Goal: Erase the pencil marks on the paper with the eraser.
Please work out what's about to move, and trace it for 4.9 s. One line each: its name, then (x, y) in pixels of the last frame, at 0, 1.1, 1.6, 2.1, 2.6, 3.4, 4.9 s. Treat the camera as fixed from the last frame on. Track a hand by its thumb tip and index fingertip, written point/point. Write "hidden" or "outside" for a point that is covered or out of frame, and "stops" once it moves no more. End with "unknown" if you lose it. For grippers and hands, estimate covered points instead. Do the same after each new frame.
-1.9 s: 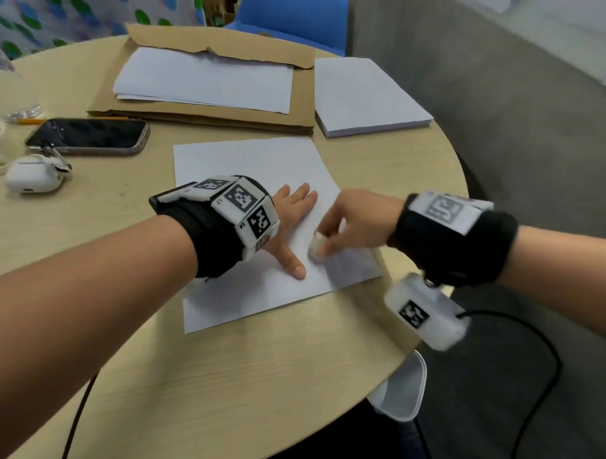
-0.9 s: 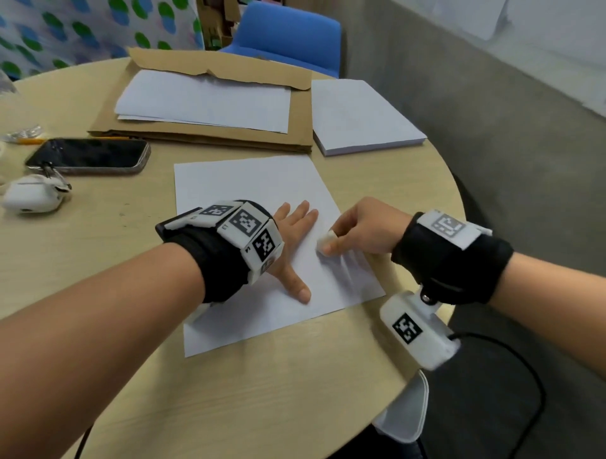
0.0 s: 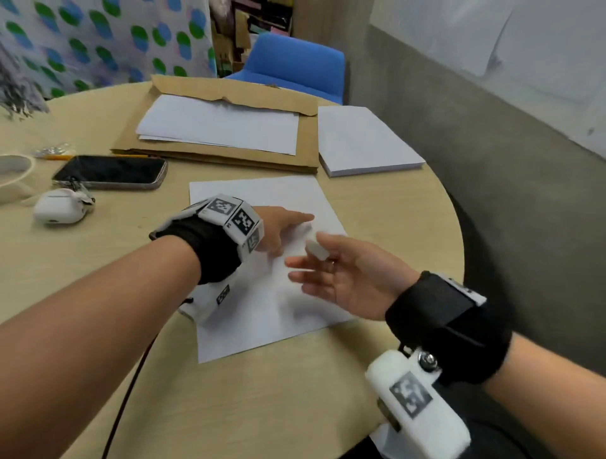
small white eraser: (317, 250) (338, 232) (331, 207) (335, 220) (339, 234) (343, 241) (345, 241)
left hand: (280, 248)/(311, 211) (263, 233)/(279, 183) (243, 267)/(243, 197) (243, 268)/(241, 198) (307, 280)/(304, 232) (276, 243)/(246, 204) (192, 209)/(179, 215)
right hand: (308, 240)/(303, 250) (334, 223)/(332, 232) (326, 201)/(315, 206) (347, 199)/(343, 205) (335, 225)/(331, 228) (339, 234)/(335, 238) (341, 232)/(336, 236)

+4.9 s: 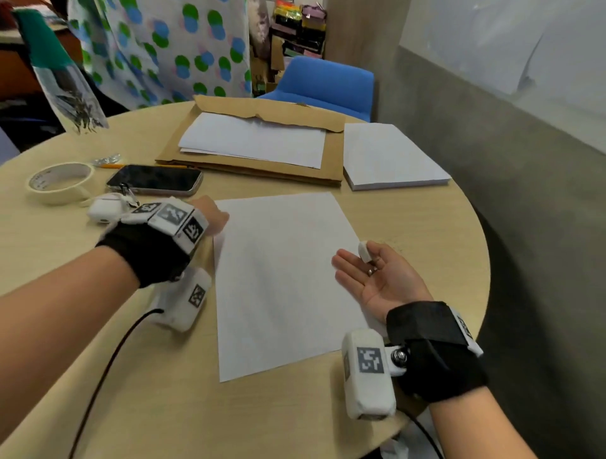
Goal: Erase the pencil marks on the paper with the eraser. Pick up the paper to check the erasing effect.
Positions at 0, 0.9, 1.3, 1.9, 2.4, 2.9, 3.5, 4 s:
white sheet of paper: (287, 268) (273, 170) (292, 78) (308, 127) (311, 117) (354, 105) (342, 106) (274, 186)
small white eraser: (365, 252) (347, 152) (376, 88) (368, 125) (362, 91) (309, 166) (337, 202) (351, 208)
left hand: (222, 215)/(210, 220) (195, 73)/(204, 62) (237, 99)/(245, 81) (253, 123)/(257, 122) (246, 114)/(259, 106) (277, 97)/(302, 100) (255, 96)/(277, 100) (207, 161)/(229, 158)
right hand: (361, 243)/(355, 247) (337, 148)/(345, 154) (358, 83)/(373, 82) (356, 122)/(364, 124) (353, 83)/(369, 74) (295, 172)/(304, 162) (329, 208)/(334, 202) (344, 204)/(345, 214)

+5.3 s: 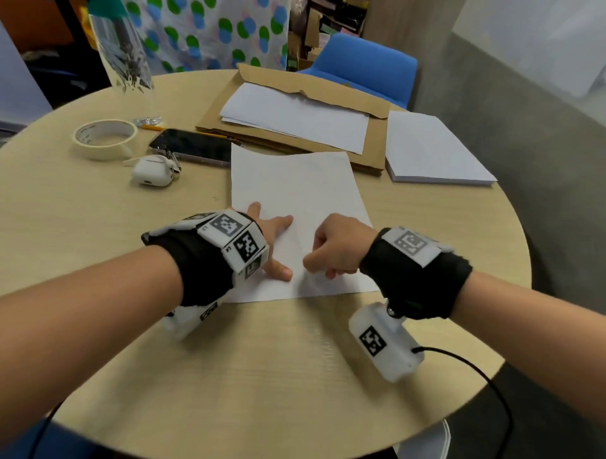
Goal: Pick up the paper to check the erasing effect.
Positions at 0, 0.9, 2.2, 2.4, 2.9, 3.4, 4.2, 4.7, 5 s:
white sheet of paper: (298, 222) (298, 222) (298, 222) (298, 222) (298, 222) (305, 211) (329, 66) (301, 148) (318, 198)
small white eraser: hidden hidden (370, 224) (299, 235) (386, 238) (373, 246) (417, 114) (410, 171) (408, 191)
left hand: (292, 276)/(289, 211) (289, 278)/(288, 215) (287, 276)/(286, 211) (294, 282)/(284, 215) (287, 276)/(283, 211) (259, 199)/(240, 147) (269, 83)/(270, 86) (246, 144)/(247, 139) (259, 185)/(269, 181)
right hand: (306, 263)/(316, 265) (357, 262)/(369, 264) (360, 218)/(356, 229) (300, 227)/(290, 240) (378, 226)/(377, 234) (369, 237)/(364, 244) (404, 111)/(417, 114) (408, 190)/(411, 188) (425, 163)/(422, 176)

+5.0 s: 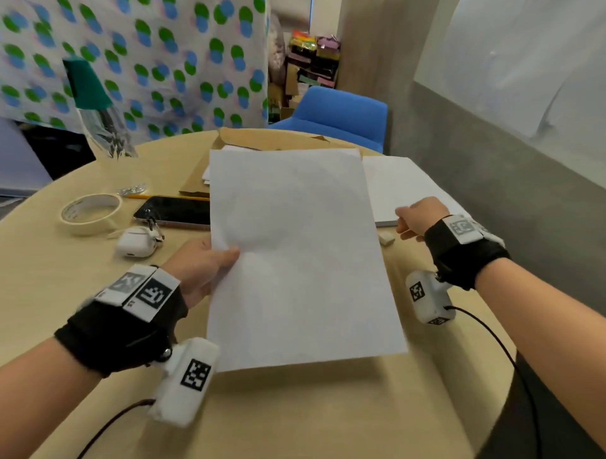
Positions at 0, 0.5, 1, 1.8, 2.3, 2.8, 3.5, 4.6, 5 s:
white sheet of paper: (298, 256) (283, 315) stops
small white eraser: (385, 238) (385, 239) (356, 243) (321, 316) (313, 367) (336, 324) (358, 362) (349, 365) (352, 369)
left hand: (238, 252)/(247, 246) (223, 307)/(229, 289) (282, 348)/(279, 278) (314, 398)/(316, 290) (312, 397)/(317, 291) (310, 400)/(326, 298) (308, 409)/(331, 303) stops
right hand: (398, 211)/(397, 223) (382, 234)/(390, 234) (347, 249)/(350, 241) (317, 320)/(323, 314) (311, 379)/(319, 368) (334, 325)/(339, 320) (356, 373)/(364, 364) (348, 358)/(337, 362) (354, 361)/(348, 368)

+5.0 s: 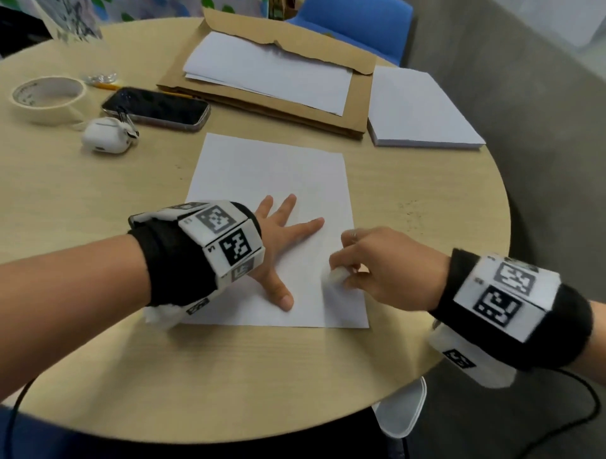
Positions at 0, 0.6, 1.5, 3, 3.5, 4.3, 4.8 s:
white sheet of paper: (271, 225) (271, 225) (276, 220) (349, 112) (288, 217) (291, 221) (291, 221)
small white eraser: (337, 277) (358, 283) (347, 185) (434, 1) (284, 210) (240, 234) (249, 208)
left hand: (285, 310)/(320, 215) (285, 304)/(320, 217) (218, 158)/(232, 156) (256, 99)/(281, 112) (237, 218)/(241, 172) (234, 278)/(245, 192) (236, 276)/(245, 191)
right hand: (339, 270)/(333, 277) (358, 286)/(344, 274) (343, 187)/(346, 188) outside (278, 212)/(278, 209) (232, 236)/(241, 230) (238, 213)/(246, 209)

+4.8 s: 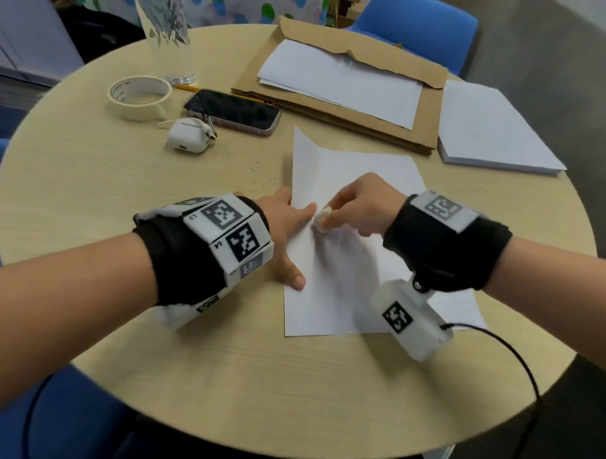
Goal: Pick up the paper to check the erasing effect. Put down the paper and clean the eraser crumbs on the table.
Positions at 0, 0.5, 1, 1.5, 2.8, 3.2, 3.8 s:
white sheet of paper: (367, 237) (367, 237) (367, 237) (372, 211) hidden hidden hidden
small white eraser: (323, 219) (316, 276) (328, 291) (358, 248) hidden hidden (369, 157)
left hand: (304, 285)/(315, 200) (304, 288)/(313, 200) (308, 284)/(313, 197) (320, 191)/(320, 169) unknown
right hand: (313, 223)/(319, 218) (305, 284)/(313, 282) (321, 300)/(323, 294) (355, 252)/(353, 249) unknown

